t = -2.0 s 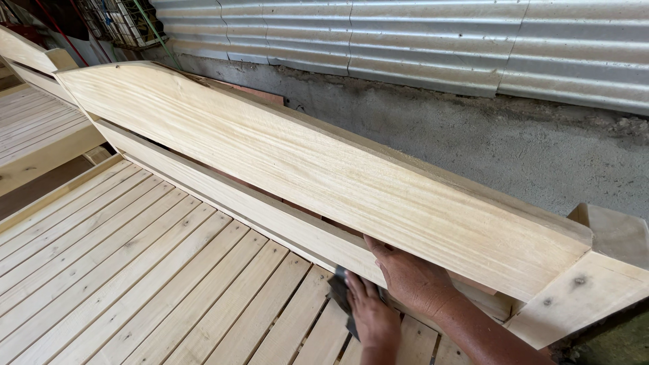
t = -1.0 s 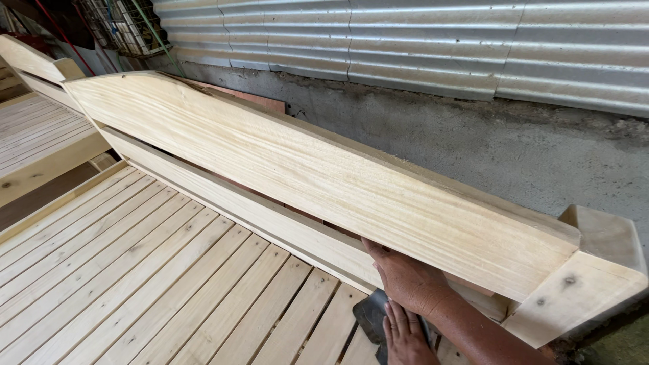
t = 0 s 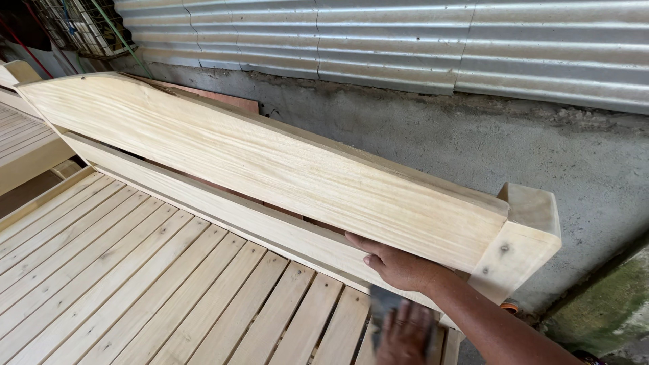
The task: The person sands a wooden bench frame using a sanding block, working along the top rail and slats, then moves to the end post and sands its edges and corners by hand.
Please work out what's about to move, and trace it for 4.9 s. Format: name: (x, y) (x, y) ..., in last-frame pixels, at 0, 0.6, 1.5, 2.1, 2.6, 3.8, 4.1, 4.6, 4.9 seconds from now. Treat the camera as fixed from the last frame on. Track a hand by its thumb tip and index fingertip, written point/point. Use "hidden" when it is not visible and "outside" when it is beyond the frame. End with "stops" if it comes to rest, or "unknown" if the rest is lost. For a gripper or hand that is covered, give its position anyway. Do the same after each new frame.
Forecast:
dark gray folded sandpaper: (391, 309) (394, 313) (400, 316) (401, 314) (394, 313) (340, 289) (342, 289) (320, 285) (354, 300)
left hand: (424, 336)/(424, 303) (421, 337)/(428, 306) (421, 335)/(435, 309) (422, 345)/(434, 307) (420, 341)/(430, 306) (356, 312)/(367, 285) (360, 313)/(373, 292) (332, 311)/(345, 280) (366, 318)/(370, 281)

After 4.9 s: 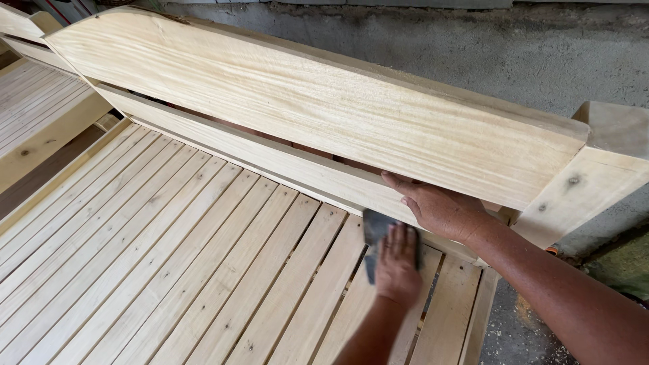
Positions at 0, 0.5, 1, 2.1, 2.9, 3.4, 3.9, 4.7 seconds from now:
dark gray folded sandpaper: (384, 235) (378, 229) (344, 216) (261, 181) (258, 183) (236, 149) (245, 143) (242, 143)
left hand: (397, 252)/(401, 218) (401, 241)/(397, 224) (375, 225)/(364, 206) (283, 186)/(284, 180) (281, 195)/(275, 172) (250, 149)/(236, 144) (270, 151)/(263, 135) (271, 142)/(268, 131)
right hand: (403, 199)/(383, 174) (407, 202)/(389, 175) (414, 200)/(374, 169) (287, 162)/(284, 133) (297, 165)/(285, 138) (291, 164)/(286, 138) (266, 161)/(277, 130) (286, 165)/(295, 136)

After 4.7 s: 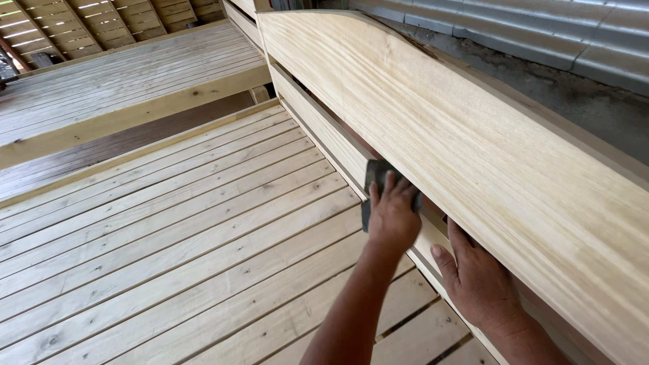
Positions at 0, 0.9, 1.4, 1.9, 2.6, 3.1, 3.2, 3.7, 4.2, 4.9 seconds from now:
dark gray folded sandpaper: (384, 186) (410, 211) (432, 227) (450, 244) (523, 307) (543, 320) (508, 288) (519, 298) (526, 304) (490, 275)
left hand: (417, 200)/(418, 185) (446, 225)/(451, 206) (468, 248)/(476, 233) (495, 265)/(497, 244) (573, 350)/(585, 319) outside/(602, 337) (533, 325)/(559, 300) (557, 331)/(575, 308) (563, 342)/(586, 321) (532, 313)/(546, 279)
right hand: (433, 243)/(455, 210) (562, 352)/(585, 314) outside/(610, 343) outside/(608, 335) outside/(623, 347) outside outside outside outside outside

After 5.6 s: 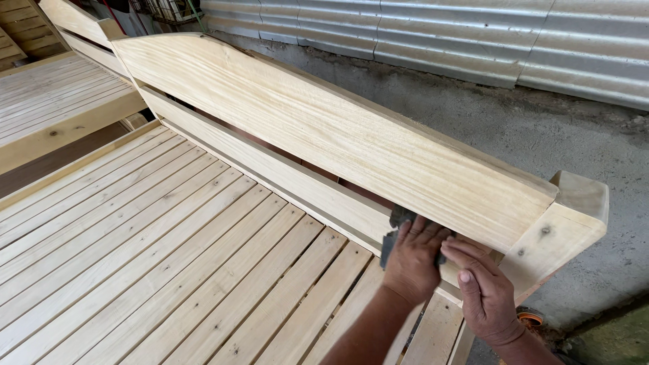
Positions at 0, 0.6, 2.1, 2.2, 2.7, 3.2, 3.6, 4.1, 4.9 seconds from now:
dark gray folded sandpaper: (408, 229) (375, 214) (426, 238) (425, 237) (408, 231) (414, 233) (413, 232) (421, 234) (365, 207)
left hand: (435, 250)/(447, 229) (399, 227)/(414, 208) (461, 257)/(467, 235) (465, 255)/(469, 237) (450, 250)/(457, 231) (454, 250)/(455, 231) (446, 253)/(453, 237) (453, 262)/(457, 238) (398, 216)/(405, 204)
right hand: (466, 266)/(449, 248) (528, 254)/(492, 252) (533, 231)/(485, 236) (531, 230)/(484, 234) (524, 228)/(477, 234) (522, 228)/(476, 236) (520, 229)/(474, 237) (518, 233)/(473, 241) (459, 221)/(431, 230)

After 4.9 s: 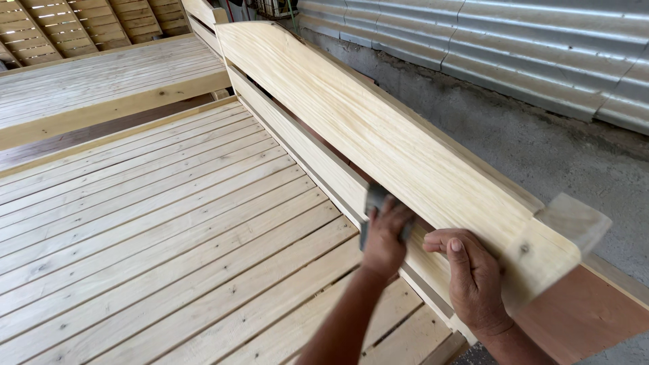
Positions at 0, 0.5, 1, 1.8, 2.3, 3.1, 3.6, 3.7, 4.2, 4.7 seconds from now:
dark gray folded sandpaper: (380, 207) (363, 193) (348, 181) (374, 239) (399, 263) (361, 225) (355, 218) (349, 213) (305, 164) (292, 152)
left hand: (410, 223)/(420, 213) (393, 209)/(397, 197) (368, 194)/(365, 176) (385, 238)/(386, 233) (411, 261)/(405, 256) (383, 231)/(369, 225) (370, 220)/(361, 214) (368, 216)/(358, 212) (318, 166)/(313, 161) (300, 150)/(299, 148)
right hand: (456, 236)/(430, 240) (428, 223)/(410, 217) (396, 232)/(394, 213) (403, 232)/(383, 231) (404, 231)/(391, 216) (406, 232)/(395, 220) (377, 212)/(374, 207) (372, 211)/(373, 205) (353, 208)/(364, 194) (352, 227)/(361, 192)

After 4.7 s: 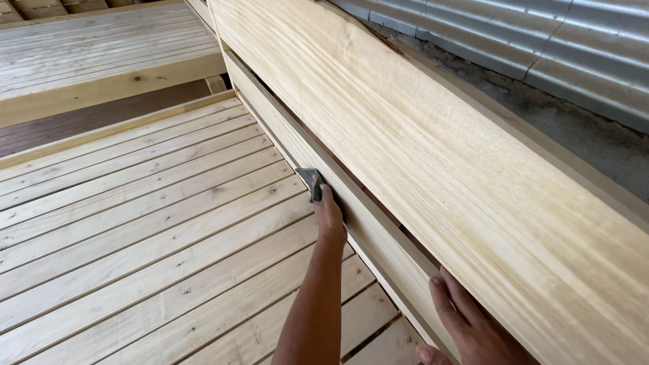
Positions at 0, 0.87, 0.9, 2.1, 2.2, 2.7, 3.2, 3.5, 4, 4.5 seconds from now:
dark gray folded sandpaper: (311, 181) (328, 175) (332, 181) (481, 272) (475, 246) (486, 233) (446, 222) (336, 139) (319, 125) (323, 131)
left hand: (324, 182)/(321, 174) (355, 193)/(356, 171) (359, 202)/(363, 178) (574, 321)/(527, 267) (558, 308)/(518, 254) (569, 277)/(544, 233) (493, 242)/(464, 198) (351, 135)/(326, 130) (332, 123)/(315, 106) (338, 129)/(320, 117)
right hand: (422, 346)/(434, 281) (419, 321)/(428, 266) (418, 317)/(427, 262) outside/(529, 343) outside/(537, 350) outside/(548, 360) outside/(507, 331) outside/(496, 328) (466, 364)/(447, 313) (469, 343)/(456, 300)

